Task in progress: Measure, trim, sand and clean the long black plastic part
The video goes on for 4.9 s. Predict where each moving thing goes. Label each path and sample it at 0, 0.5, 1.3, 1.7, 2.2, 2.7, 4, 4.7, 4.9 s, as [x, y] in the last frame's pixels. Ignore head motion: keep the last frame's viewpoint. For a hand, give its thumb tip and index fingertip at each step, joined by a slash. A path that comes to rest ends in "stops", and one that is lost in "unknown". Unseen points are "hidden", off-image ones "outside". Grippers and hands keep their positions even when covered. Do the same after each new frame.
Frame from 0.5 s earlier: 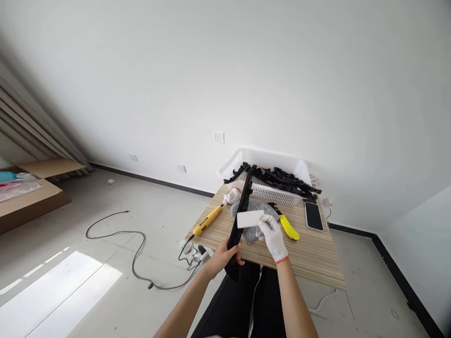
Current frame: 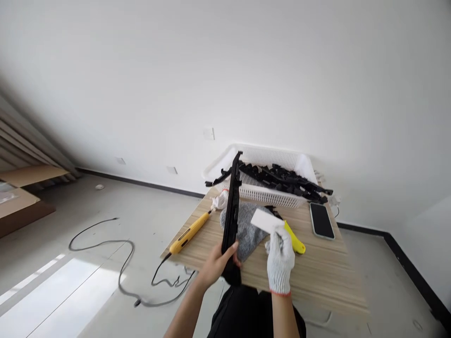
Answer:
long black plastic part: [232, 214] [226, 212] [237, 214] [234, 221] [230, 225] [228, 229] [228, 225] stops
white and grey sanding block: [266, 222] [259, 231] [261, 227] [258, 230] [261, 229] [255, 207] [255, 234] [252, 244] [247, 221]
left hand: [238, 243]/[236, 256] [235, 250]/[230, 262] [234, 252]/[235, 258] [234, 247]/[241, 249] [232, 248]/[240, 248] [225, 247]/[237, 248] [221, 246]/[237, 245] stops
right hand: [271, 239]/[273, 231] [266, 240]/[265, 234] [269, 239]/[271, 237] [262, 243]/[265, 239] [265, 241]/[265, 237] [261, 216]/[262, 215] [262, 245]/[266, 234] [262, 249]/[269, 262] [257, 223]/[263, 235]

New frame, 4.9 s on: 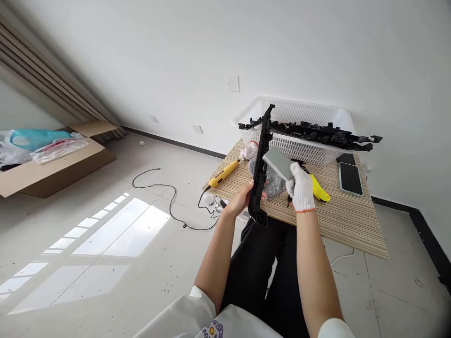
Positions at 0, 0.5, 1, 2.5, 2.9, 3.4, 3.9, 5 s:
white and grey sanding block: [278, 163] [291, 153] [278, 195] [274, 187] [271, 204] [262, 201] [282, 186] [278, 213]
right hand: [289, 165]/[293, 177] [296, 164]/[293, 164] [285, 194]/[287, 192] [277, 202]/[281, 185] [279, 205]/[286, 211] [276, 198]/[278, 205] [293, 192]/[286, 193] [286, 194]/[290, 206]

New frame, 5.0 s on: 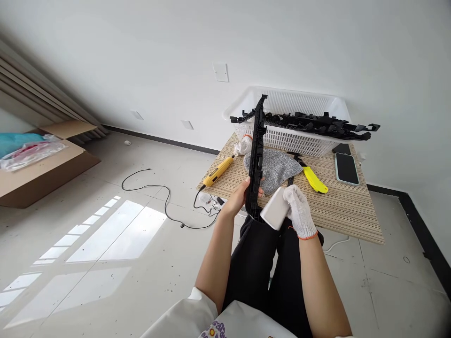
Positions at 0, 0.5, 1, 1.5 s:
white and grey sanding block: [276, 208] [268, 210] [272, 215] [267, 206]

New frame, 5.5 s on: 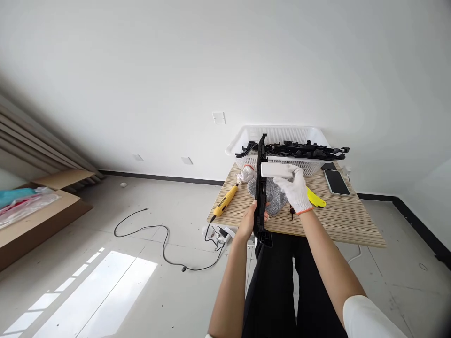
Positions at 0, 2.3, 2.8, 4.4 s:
white and grey sanding block: [276, 170] [297, 156] [273, 171] [275, 167]
right hand: [278, 178]/[288, 169] [289, 163]/[294, 175] [276, 174]/[281, 178] [281, 164]/[283, 165]

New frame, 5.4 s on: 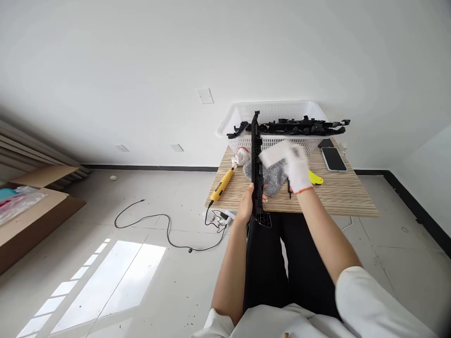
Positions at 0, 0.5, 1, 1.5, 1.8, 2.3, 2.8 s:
white and grey sanding block: [276, 153] [292, 143] [285, 137] [270, 143] [261, 154] [252, 186] [296, 164]
right hand: [283, 148]/[286, 149] [279, 145]/[280, 145] [273, 144]/[274, 142] [261, 151]/[264, 150] [265, 161]/[268, 146] [259, 167]/[268, 169] [300, 168]/[301, 171]

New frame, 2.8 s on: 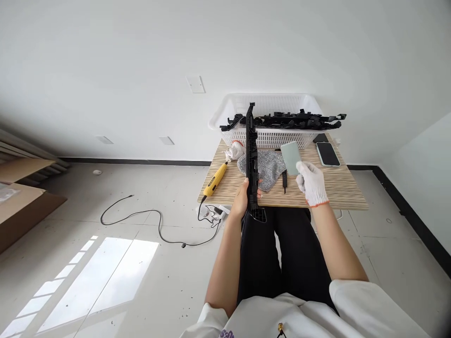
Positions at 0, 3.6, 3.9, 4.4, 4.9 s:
white and grey sanding block: [291, 159] [304, 170] [261, 210] [261, 209] [269, 188]
right hand: [295, 163]/[296, 166] [290, 180]/[288, 180] [274, 194]/[276, 192] [277, 185]/[280, 180] [267, 196]/[269, 194]

